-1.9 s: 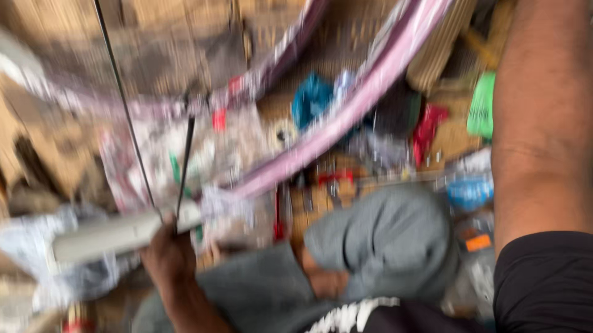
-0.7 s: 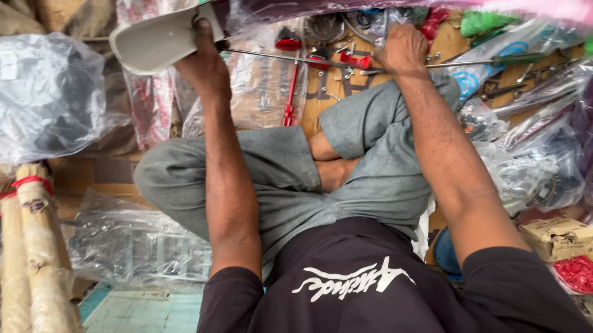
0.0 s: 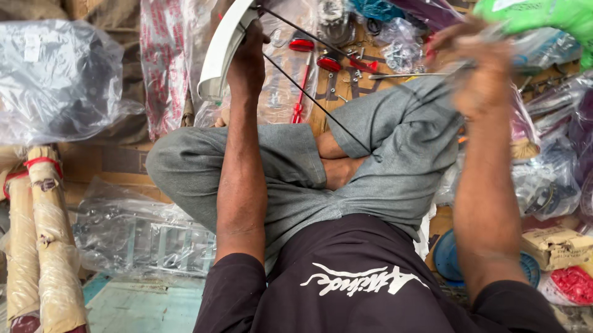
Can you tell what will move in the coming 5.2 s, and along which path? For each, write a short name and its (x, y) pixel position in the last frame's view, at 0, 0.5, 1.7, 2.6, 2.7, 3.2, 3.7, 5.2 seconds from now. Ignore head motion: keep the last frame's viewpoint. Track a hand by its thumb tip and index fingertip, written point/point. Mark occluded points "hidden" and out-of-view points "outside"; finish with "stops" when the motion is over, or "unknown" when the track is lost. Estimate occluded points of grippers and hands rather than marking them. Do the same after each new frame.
purple plastic-wrapped mudguard with white tip: (431, 11) (440, 13) (442, 10) (394, 27) (390, 27) (388, 23) (387, 9) (392, 15)
black wire mudguard stay: (343, 54) (359, 52) (380, 75) (377, 77) (365, 82) stops
silver pliers: (468, 57) (369, 73) (321, 124) stops
left hand: (254, 21)/(244, 4) (238, 21)/(246, 31) (260, 54)/(248, 29) (267, 66)/(243, 37) (263, 65)/(241, 36) (257, 69)/(242, 39) (261, 68)/(244, 42) (269, 68)/(247, 40)
right hand: (459, 43)/(464, 28) (361, 74)/(356, 63) (311, 86)/(306, 79) (247, 52)/(254, 47) (248, 50)/(251, 45) (253, 45)/(249, 46) (257, 52)/(254, 53) (264, 48)/(257, 46)

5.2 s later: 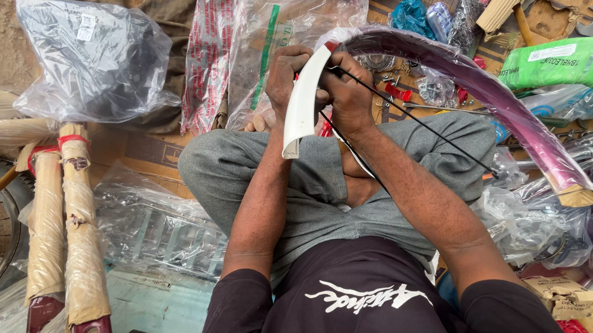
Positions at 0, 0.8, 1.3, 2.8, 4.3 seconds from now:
purple plastic-wrapped mudguard with white tip: (454, 65) (457, 60) (460, 64) (496, 74) (510, 101)
black wire mudguard stay: (412, 117) (418, 117) (424, 115) (437, 111) (421, 187)
left hand: (330, 91)/(309, 60) (334, 89)/(311, 60) (332, 81)/(313, 58) (326, 79)/(313, 52) (373, 122)/(340, 65)
right hand: (322, 70)/(315, 66) (324, 72)/(317, 68) (325, 73)/(319, 64) (318, 65)/(312, 55) (336, 85)/(322, 79)

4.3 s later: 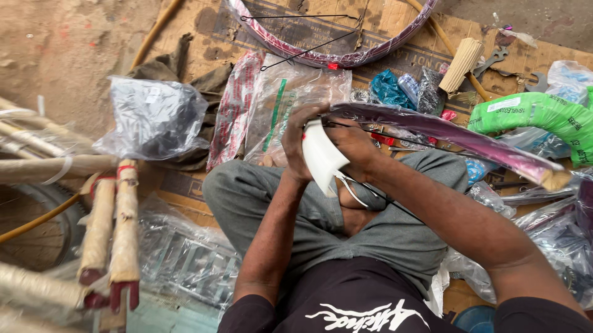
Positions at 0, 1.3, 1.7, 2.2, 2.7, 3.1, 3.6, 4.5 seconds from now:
purple plastic-wrapped mudguard with white tip: (435, 130) (371, 144) (371, 139) (372, 138) (370, 138) (372, 138) (371, 139) (377, 148)
black wire mudguard stay: (389, 200) (377, 128) (381, 118) (382, 120) (372, 124) (374, 127) (380, 123) (393, 133)
left hand: (339, 146)/(317, 113) (259, 152)/(251, 123) (266, 149)/(254, 120) (265, 150)/(255, 122) (247, 140)/(254, 124) (251, 139)/(256, 126) (252, 135)/(260, 133) (259, 133)/(265, 138)
right hand: (319, 130)/(310, 127) (269, 129)/(265, 130) (271, 127)/(265, 129) (277, 130)/(270, 127) (273, 136)/(266, 131) (275, 142)/(269, 135) (275, 141)/(271, 139) (287, 143)/(278, 137)

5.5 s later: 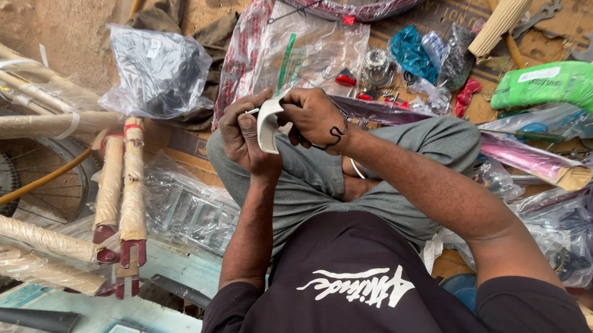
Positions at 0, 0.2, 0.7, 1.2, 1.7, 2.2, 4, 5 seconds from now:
purple plastic-wrapped mudguard with white tip: (394, 114) (389, 114) (378, 117) (377, 119) (379, 113) (381, 117) (408, 69) (395, 235)
black wire mudguard stay: (335, 132) (331, 133) (323, 136) (323, 133) (365, 134) (384, 105) (541, 61) hidden
left hand: (244, 120)/(250, 105) (235, 123)/(239, 108) (235, 124)/(239, 112) (248, 126)/(244, 106) (265, 104)/(254, 87) (265, 106)/(251, 88) outside (344, 98)/(345, 108)
right hand: (278, 105)/(277, 114) (274, 106)/(270, 114) (268, 110)/(266, 118) (267, 105)/(267, 114) (323, 136)/(330, 134) (353, 134)/(359, 131) outside (411, 31)/(428, 35)

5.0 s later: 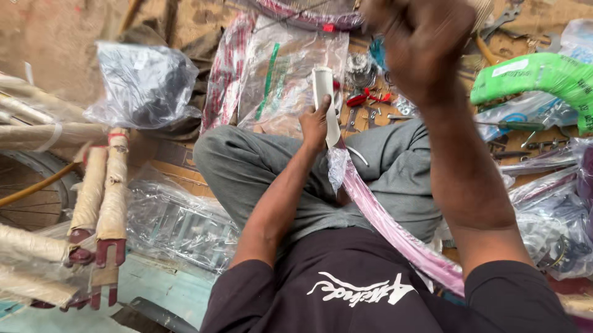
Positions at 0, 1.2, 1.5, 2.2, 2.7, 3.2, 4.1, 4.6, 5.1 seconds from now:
purple plastic-wrapped mudguard with white tip: (389, 227) (388, 221) (388, 222) (384, 215) (394, 223) (393, 223) (377, 210) (378, 208) (378, 213)
black wire mudguard stay: hidden (367, 63) (370, 63) (401, 90) (378, 61) (378, 66) (324, 132) (374, 72) (376, 84)
left hand: (328, 95)/(329, 106) (305, 94)/(320, 106) (305, 94)/(319, 108) (325, 106)/(317, 103) (311, 114)/(310, 120) (315, 113)/(313, 121) (317, 102)/(319, 120) stops
right hand: outside/(396, 1) (332, 83)/(330, 79) (337, 80)/(335, 76) (335, 99)/(333, 96) (330, 109)/(334, 93) (345, 119)/(339, 117) (323, 120)/(323, 116) stops

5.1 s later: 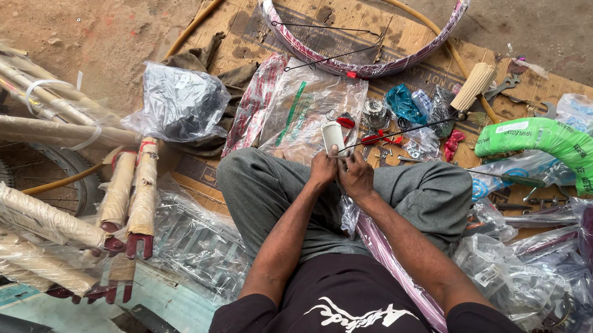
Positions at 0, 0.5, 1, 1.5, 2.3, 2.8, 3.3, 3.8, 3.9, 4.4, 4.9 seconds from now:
purple plastic-wrapped mudguard with white tip: (386, 257) (388, 259) (389, 260) (390, 260) (343, 219) (449, 293) (455, 288) (455, 280) stops
black wire mudguard stay: (394, 134) (396, 134) (396, 138) (402, 141) (382, 149) (378, 171) (394, 115) (396, 146) (395, 145) (398, 134) (399, 137)
left hand: (336, 144)/(335, 157) (336, 142)/(338, 161) (336, 142)/(335, 158) (334, 143)/(336, 156) (300, 125)/(304, 135) (290, 121)/(301, 122) (304, 123)/(312, 122) (312, 135)/(319, 115) (307, 133)/(316, 117) (303, 125)/(318, 113) (306, 124)/(318, 114)
right hand: (339, 161)/(343, 160) (348, 166)/(347, 159) (342, 166)/(344, 158) (341, 160)/(340, 155) (304, 133)/(307, 131) (296, 137)/(298, 126) (300, 136)/(300, 124) (305, 133)/(304, 122) (306, 131)/(305, 122) (308, 131)/(305, 122) (310, 126)/(307, 121)

